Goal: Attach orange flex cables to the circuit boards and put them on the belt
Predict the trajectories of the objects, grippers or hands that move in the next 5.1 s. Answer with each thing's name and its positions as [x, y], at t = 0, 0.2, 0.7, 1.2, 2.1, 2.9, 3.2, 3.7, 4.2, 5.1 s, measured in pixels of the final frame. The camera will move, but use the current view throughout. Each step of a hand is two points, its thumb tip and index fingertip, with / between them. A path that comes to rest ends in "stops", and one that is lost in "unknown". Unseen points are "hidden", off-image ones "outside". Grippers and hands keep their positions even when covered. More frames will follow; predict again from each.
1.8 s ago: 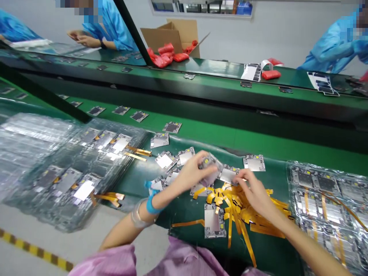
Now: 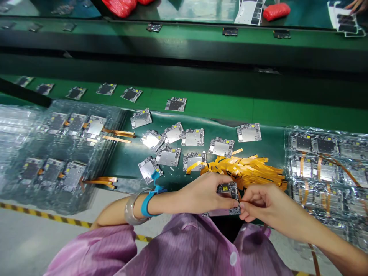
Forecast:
circuit board with metal shield: [227, 198] [227, 197] [247, 181] [305, 182] [305, 169] stops
circuit board with metal shield: [176, 104] [176, 104] [176, 104] [176, 104] [205, 103] [215, 169] [228, 182] [235, 186] [235, 190] [236, 193]
orange flex cable: [265, 228] [264, 225] [285, 220] [302, 217] hidden [323, 196] stops
orange flex cable: hidden hidden hidden hidden hidden [238, 169] [250, 177] [258, 189] [254, 195] [249, 197]
left hand: [238, 203]/[227, 200] [237, 203]/[229, 200] [250, 179]/[246, 180] [234, 138]/[234, 137] [206, 112]/[208, 101] [221, 166]/[221, 166] [235, 182]/[228, 185] [242, 187]/[234, 195] [246, 192]/[240, 190] [246, 199]/[242, 198]
right hand: [237, 208]/[243, 212] [235, 206]/[240, 209] [266, 188]/[258, 183] [320, 184]/[311, 189] [297, 175]/[295, 177] [238, 159]/[233, 161] [243, 180]/[243, 179] [259, 186]/[250, 183] [260, 191]/[257, 200] [250, 198]/[250, 209]

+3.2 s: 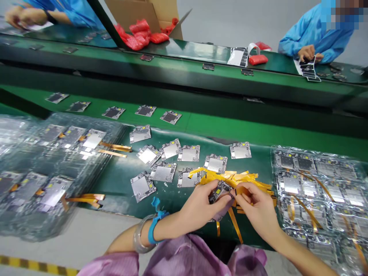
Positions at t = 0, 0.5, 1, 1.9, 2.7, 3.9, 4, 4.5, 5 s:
circuit board with metal shield: [221, 195] [228, 199] [228, 202] [229, 206] [273, 201] [316, 190] [312, 189] stops
circuit board with metal shield: [171, 117] [171, 117] [171, 117] [171, 117] [171, 117] [171, 117] [171, 117] [222, 121] [174, 168]
orange flex cable: [241, 192] [249, 202] [246, 209] [242, 212] hidden [337, 223] [332, 221] stops
left hand: [228, 196]/[222, 199] [234, 201]/[227, 209] [238, 204]/[233, 204] [238, 211]/[235, 212] [284, 204]/[274, 204] [207, 125]/[205, 119] [216, 129]/[216, 118] [222, 125]/[217, 124] [180, 167]/[182, 161]
right hand: [236, 194]/[235, 194] [249, 199]/[241, 196] [250, 204]/[248, 214] [242, 212]/[242, 224] [290, 212]/[282, 207] [324, 193]/[331, 201] [328, 193]/[337, 201] [229, 178]/[226, 181] [191, 169]/[193, 166]

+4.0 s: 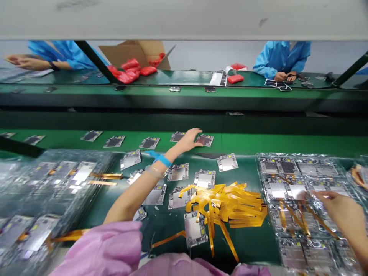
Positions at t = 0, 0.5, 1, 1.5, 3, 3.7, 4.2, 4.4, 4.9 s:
circuit board with metal shield: [204, 140] [201, 138] [164, 186] [163, 190] [219, 212] [218, 220] [217, 219] [217, 222] [220, 227]
orange flex cable: hidden hidden [184, 196] [176, 201] [231, 216] [268, 269] [267, 267] [269, 268] [278, 273]
left hand: [202, 144]/[201, 133] [203, 140]/[199, 140] [163, 186]/[167, 181] [165, 187]/[170, 180] [223, 211]/[218, 211] [229, 221]/[220, 221] [226, 220]/[220, 221] [226, 223]/[220, 225] [229, 230]/[219, 231]
right hand: [311, 192]/[320, 199] [216, 190]/[214, 193] [180, 186]/[182, 182] [189, 176]/[186, 180] [230, 217]/[232, 214] [243, 209]/[237, 220] [232, 216]/[232, 220] [230, 219]/[230, 226] [230, 228]/[232, 236]

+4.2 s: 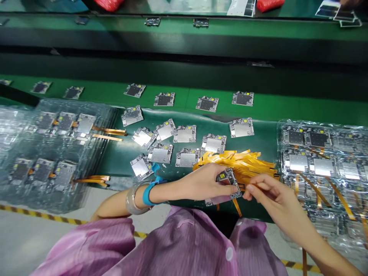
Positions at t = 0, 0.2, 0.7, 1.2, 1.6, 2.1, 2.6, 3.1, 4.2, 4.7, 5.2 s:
circuit board with metal shield: [227, 186] [227, 188] [228, 193] [235, 176] [278, 182] [361, 145] [350, 142] stops
circuit board with metal shield: [243, 98] [243, 98] [243, 98] [243, 98] [243, 98] [287, 102] [203, 141] [181, 159] [227, 180] [228, 188] [229, 188]
orange flex cable: [304, 259] [305, 261] [307, 262] [300, 237] [295, 219] [365, 173] hidden hidden outside stops
orange flex cable: hidden hidden hidden hidden hidden hidden hidden [210, 165] [248, 186] [313, 266] [316, 263]
left hand: [240, 190]/[232, 189] [240, 193]/[232, 193] [243, 200]/[229, 198] [252, 190]/[251, 190] [326, 186]/[317, 186] [299, 102]/[295, 95] [212, 137]/[212, 133] [181, 156]/[184, 152] [234, 180]/[222, 181] [242, 191]/[237, 187] [241, 194]/[233, 190]
right hand: [247, 187]/[245, 190] [244, 190]/[243, 195] [243, 197]/[244, 205] [264, 193]/[260, 187] [336, 209]/[317, 206] outside [351, 128]/[346, 131] [208, 159]/[207, 160] [248, 183]/[242, 182] [249, 187]/[248, 200] [249, 191]/[249, 203]

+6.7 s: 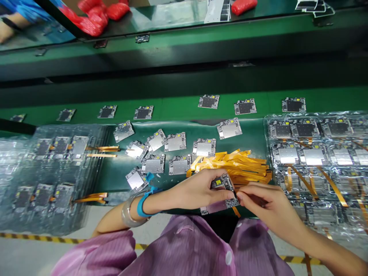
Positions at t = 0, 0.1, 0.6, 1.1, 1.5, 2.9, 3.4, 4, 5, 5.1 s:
circuit board with metal shield: [222, 192] [222, 194] [223, 197] [224, 192] [239, 181] [361, 128] stops
circuit board with metal shield: [209, 101] [209, 101] [209, 101] [209, 101] [209, 101] [253, 98] [189, 133] [178, 172] [201, 179] [201, 185]
orange flex cable: [308, 263] [308, 264] [306, 260] [316, 273] hidden hidden hidden hidden hidden hidden
orange flex cable: hidden hidden hidden hidden hidden hidden [210, 177] [210, 167] [286, 259] [287, 262]
left hand: [237, 196]/[230, 193] [239, 198]/[231, 195] [230, 199]/[234, 197] [237, 197]/[237, 196] [260, 198]/[263, 189] [263, 93]/[260, 86] [188, 129]/[182, 133] [181, 167]/[181, 170] [205, 176]/[202, 178] [208, 180]/[202, 185]
right hand: [239, 195]/[240, 207] [239, 196]/[241, 211] [239, 199]/[244, 215] [244, 195]/[241, 204] [269, 206]/[259, 203] unknown

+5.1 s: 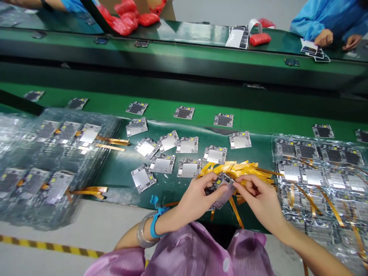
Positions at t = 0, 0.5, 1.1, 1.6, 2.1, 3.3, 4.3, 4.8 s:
circuit board with metal shield: [221, 189] [225, 192] [225, 200] [226, 203] [227, 204] [242, 189] [310, 188] outside
circuit board with metal shield: [185, 113] [185, 113] [185, 113] [185, 113] [185, 113] [185, 113] [247, 120] [206, 139]
orange flex cable: [305, 268] [308, 273] [305, 265] [304, 265] [306, 266] outside hidden hidden
left hand: [226, 186]/[218, 190] [228, 191]/[218, 195] [239, 199]/[225, 201] [240, 206]/[225, 205] [241, 206]/[226, 206] [256, 198]/[255, 198] [250, 115]/[247, 112] [213, 140]/[204, 136]
right hand: [236, 185]/[236, 184] [239, 187]/[238, 185] [243, 198]/[245, 203] [241, 202]/[246, 209] [242, 202]/[247, 209] [270, 203]/[267, 193] unknown

